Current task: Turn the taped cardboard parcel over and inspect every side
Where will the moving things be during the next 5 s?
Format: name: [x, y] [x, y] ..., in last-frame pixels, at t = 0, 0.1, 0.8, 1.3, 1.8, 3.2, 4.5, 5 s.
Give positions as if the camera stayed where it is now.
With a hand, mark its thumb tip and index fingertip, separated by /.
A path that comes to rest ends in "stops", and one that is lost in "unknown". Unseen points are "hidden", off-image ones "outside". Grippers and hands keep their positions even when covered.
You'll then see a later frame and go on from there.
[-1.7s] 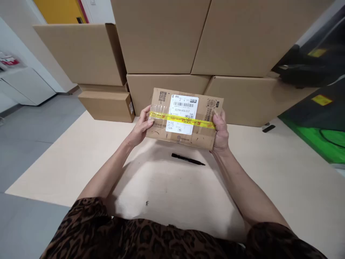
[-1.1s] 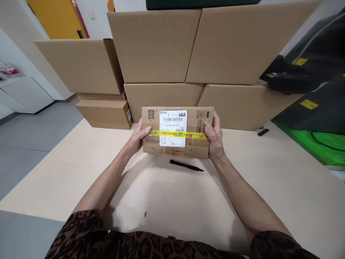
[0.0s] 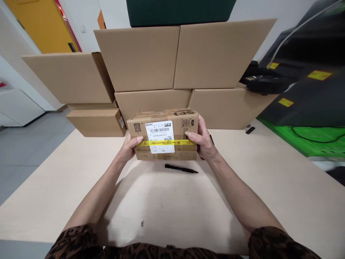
cardboard parcel with yellow tape: [164, 135] [164, 135] [166, 128] [165, 132] [165, 143] [174, 130] [170, 131] [173, 129]
left hand: [143, 137]/[146, 128] [144, 139]/[147, 128] [149, 148]/[143, 119] [156, 153]/[142, 114] [163, 157]/[163, 126] [152, 158]/[141, 113] [143, 158]/[127, 107] unknown
right hand: [187, 136]/[190, 112] [186, 138]/[190, 112] [180, 150]/[193, 106] [174, 153]/[186, 113] [167, 162]/[175, 128] [180, 160]/[207, 106] [187, 161]/[220, 105] [194, 151]/[209, 103]

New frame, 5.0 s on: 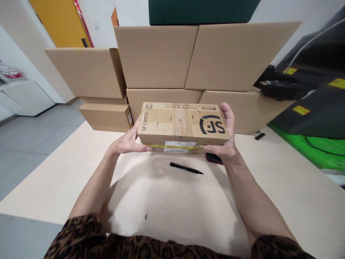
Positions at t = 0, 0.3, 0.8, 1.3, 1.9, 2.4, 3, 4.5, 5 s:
cardboard parcel with yellow tape: [183, 127] [183, 128] [184, 130] [181, 133] [174, 132] [168, 125] [169, 120] [172, 118] [171, 118]
right hand: [204, 150]/[223, 103] [206, 148]/[220, 104] [206, 139]/[213, 105] [202, 132]/[205, 112] [203, 131]/[199, 113] [196, 132]/[194, 113] [195, 125]/[195, 111] [200, 121]/[197, 109] [199, 121]/[196, 108]

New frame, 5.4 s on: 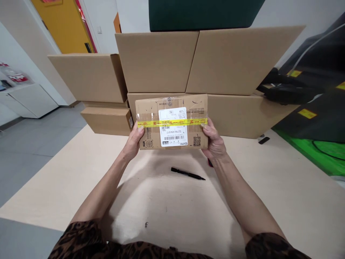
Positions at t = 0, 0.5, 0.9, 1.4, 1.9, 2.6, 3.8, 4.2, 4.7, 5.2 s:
cardboard parcel with yellow tape: [172, 123] [169, 123] [170, 126] [172, 129] [173, 130] [175, 134] [166, 131] [169, 128] [172, 125] [169, 130]
left hand: [141, 126]/[150, 119] [139, 125]/[146, 117] [144, 131]/[145, 117] [151, 140]/[144, 114] unknown
right hand: [200, 127]/[197, 114] [199, 131]/[196, 115] [194, 136]/[196, 116] [190, 140]/[192, 114] [189, 151]/[187, 117] [209, 115]/[195, 118] [186, 143]/[190, 114] [184, 149]/[182, 121] unknown

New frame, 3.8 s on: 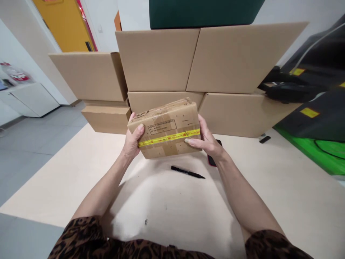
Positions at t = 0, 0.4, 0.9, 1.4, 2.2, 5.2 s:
cardboard parcel with yellow tape: [166, 129] [169, 126] [172, 123] [169, 129] [162, 121] [171, 134]
left hand: [141, 126]/[135, 112] [149, 137]/[138, 109] [152, 139]/[137, 106] [134, 118]/[144, 115] [138, 125]/[129, 114] [158, 153]/[142, 111]
right hand: [186, 142]/[190, 112] [184, 148]/[182, 120] unknown

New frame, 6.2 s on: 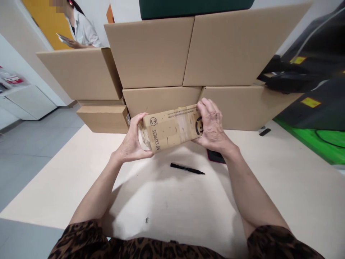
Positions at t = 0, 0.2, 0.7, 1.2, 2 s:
cardboard parcel with yellow tape: [171, 129] [173, 124] [177, 123] [174, 128] [176, 124]
left hand: [154, 152]/[146, 114] [153, 153]/[140, 111] [151, 154]/[141, 110] [145, 140]/[145, 115] [129, 121]/[139, 107]
right hand: [185, 136]/[198, 103] [190, 140]/[213, 95] [194, 145]/[206, 96] [196, 134]/[199, 100] [197, 115]/[189, 117]

